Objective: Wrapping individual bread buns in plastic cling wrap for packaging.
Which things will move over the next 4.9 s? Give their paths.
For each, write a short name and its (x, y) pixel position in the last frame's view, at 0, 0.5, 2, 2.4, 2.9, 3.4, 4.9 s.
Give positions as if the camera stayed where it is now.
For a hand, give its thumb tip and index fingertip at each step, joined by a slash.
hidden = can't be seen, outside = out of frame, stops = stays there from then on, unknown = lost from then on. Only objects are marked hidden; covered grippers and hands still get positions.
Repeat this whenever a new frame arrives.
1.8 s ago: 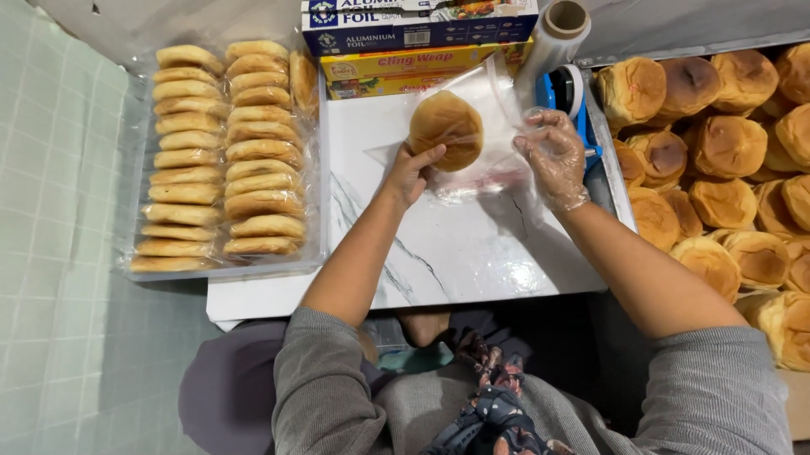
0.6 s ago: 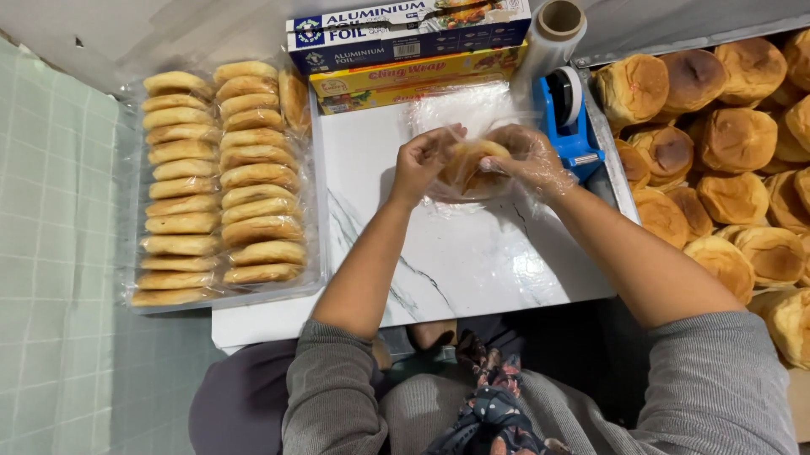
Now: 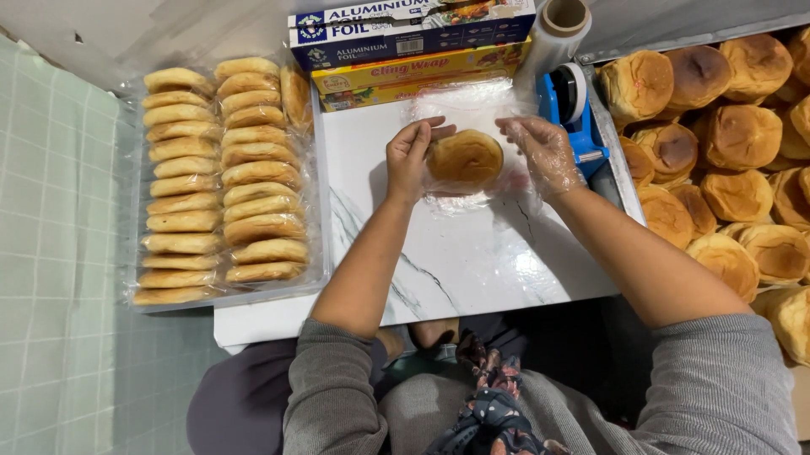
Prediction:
round golden bread bun: (464, 161) (468, 150) (463, 149) (461, 145) (461, 141) (461, 143) (461, 151)
left hand: (427, 123)/(445, 119) (422, 117)/(433, 122) (426, 150)/(422, 164) (425, 149)/(425, 161) (419, 127)/(434, 144) (469, 168)/(455, 129) (469, 163)/(454, 124)
right hand: (508, 121)/(503, 124) (515, 118)/(508, 126) (512, 150)/(512, 133) (479, 165)/(481, 168) (467, 157)/(464, 142) (477, 153)/(482, 130) (533, 102)/(528, 105)

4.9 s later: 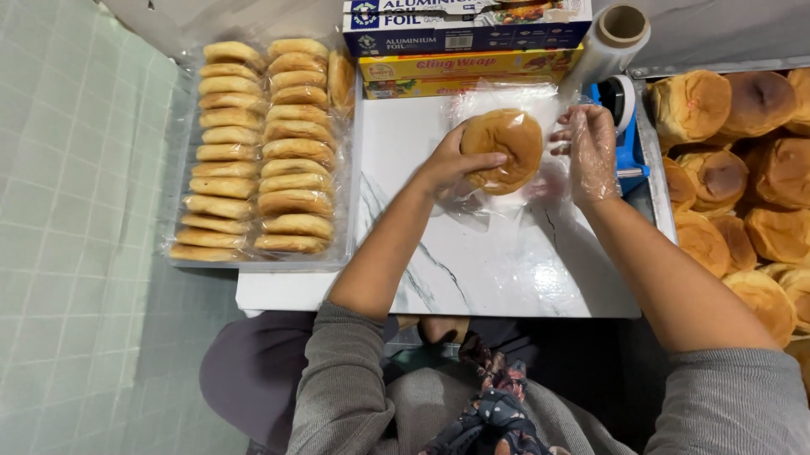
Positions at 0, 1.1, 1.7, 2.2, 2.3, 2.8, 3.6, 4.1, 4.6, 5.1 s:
round golden bread bun: (501, 150) (330, 115) (344, 117) (348, 120) (348, 122) hidden hidden (349, 133) (346, 137) (342, 142)
clear plastic bag: (499, 154) (331, 115) (345, 117) (349, 120) (349, 122) hidden hidden (350, 133) (346, 137) (342, 142)
left hand: (508, 163)/(497, 123) (350, 142)/(311, 72) (356, 129)/(317, 70) (358, 149)/(321, 69) (366, 151)/(371, 97) (347, 141)/(347, 121) (382, 179)/(345, 111) (380, 143)/(342, 91) (377, 126)/(351, 84) (493, 166)/(508, 137)
right hand: (582, 109)/(576, 112) (549, 128)/(553, 122) (536, 137)/(544, 126) (534, 142)/(543, 125) (534, 142)/(543, 124) (535, 141)/(543, 124) (534, 142)/(542, 125) (535, 141)/(543, 124) (538, 140)/(541, 130) (530, 151)/(526, 138)

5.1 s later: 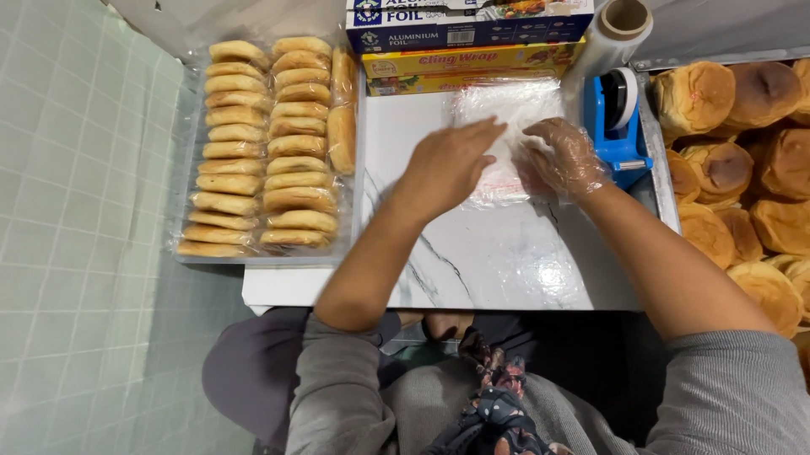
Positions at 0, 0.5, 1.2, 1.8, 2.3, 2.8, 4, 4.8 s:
left hand: (489, 160)/(504, 131) (514, 177)/(522, 145) (506, 163)/(520, 150) (510, 150)/(518, 115) (517, 157)/(518, 156) (506, 146)/(495, 138) (509, 151)/(509, 148) (542, 180)/(536, 179)
right hand: (528, 145)/(523, 132) (544, 130)/(548, 113) (547, 126)/(551, 113) (523, 142)/(524, 117) (517, 148)/(526, 119) (513, 154)/(524, 126) (519, 147)/(508, 134) (522, 142)/(513, 108)

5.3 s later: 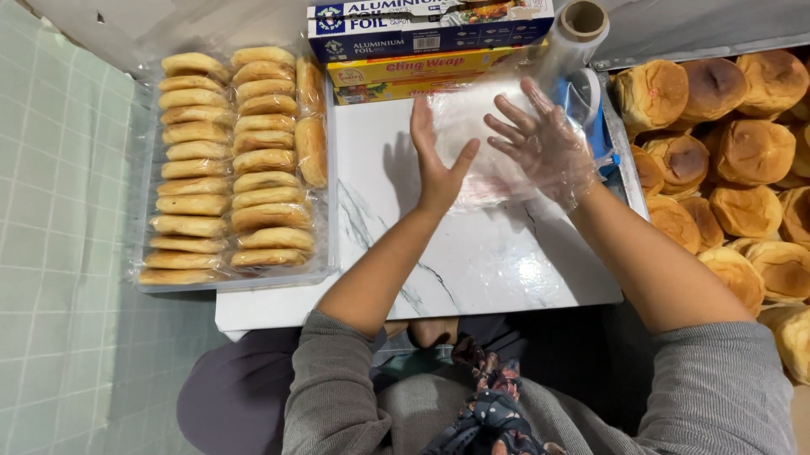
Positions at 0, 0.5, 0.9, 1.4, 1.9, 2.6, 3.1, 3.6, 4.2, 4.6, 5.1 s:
clear plastic bag: (500, 133) (520, 147) (515, 163) (507, 183) (497, 187) (497, 181) (509, 163) (500, 142) (494, 142) (502, 157) (512, 173)
left hand: (474, 142)/(417, 102) (468, 137)/(478, 119) (440, 126)/(472, 112) (464, 133)/(490, 127) (466, 134)/(492, 139) (448, 123)/(478, 127) (466, 129)/(491, 132) (440, 119)/(467, 116) (439, 118)/(466, 114) (462, 131)/(481, 124) (473, 144)/(479, 123)
right hand: (556, 108)/(521, 83) (560, 115)/(525, 82) (519, 142)/(483, 118) (484, 164)/(463, 149) (477, 181)/(457, 161) (488, 166)/(476, 169) (500, 155)/(508, 95) (499, 149)/(507, 102) (498, 158)/(493, 109) (510, 152)/(477, 117) (503, 159)/(473, 135)

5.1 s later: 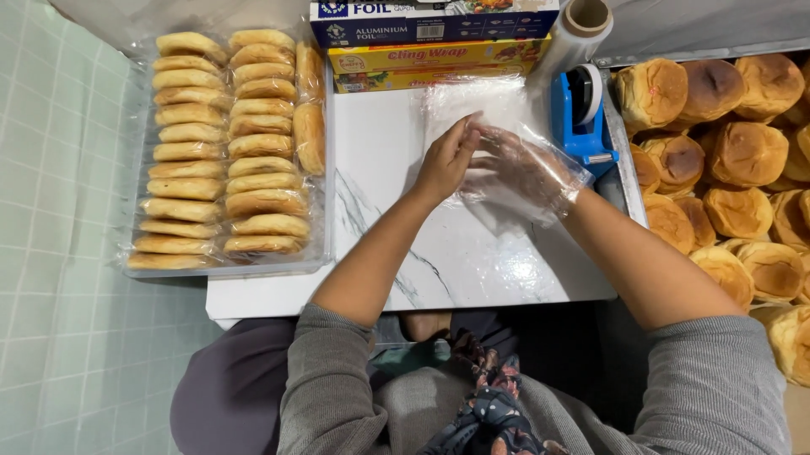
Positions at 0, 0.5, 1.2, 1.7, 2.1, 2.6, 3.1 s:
clear plastic bag: (513, 164) (490, 124) (461, 100) (460, 98) (459, 101) (462, 110) (475, 125)
round golden bread bun: (749, 153) (749, 153) (749, 153) (741, 147) (664, 132) (504, 102) (465, 116)
left hand: (474, 134)/(481, 114) (431, 105)/(452, 93) (402, 98)/(422, 86) (402, 97)/(423, 84) (396, 98)/(421, 89) (402, 99)/(426, 90) (447, 125)/(441, 107)
right hand: (504, 150)/(475, 125) (532, 106)/(522, 80) (789, 124)/(801, 130) (787, 136)/(799, 170) unknown

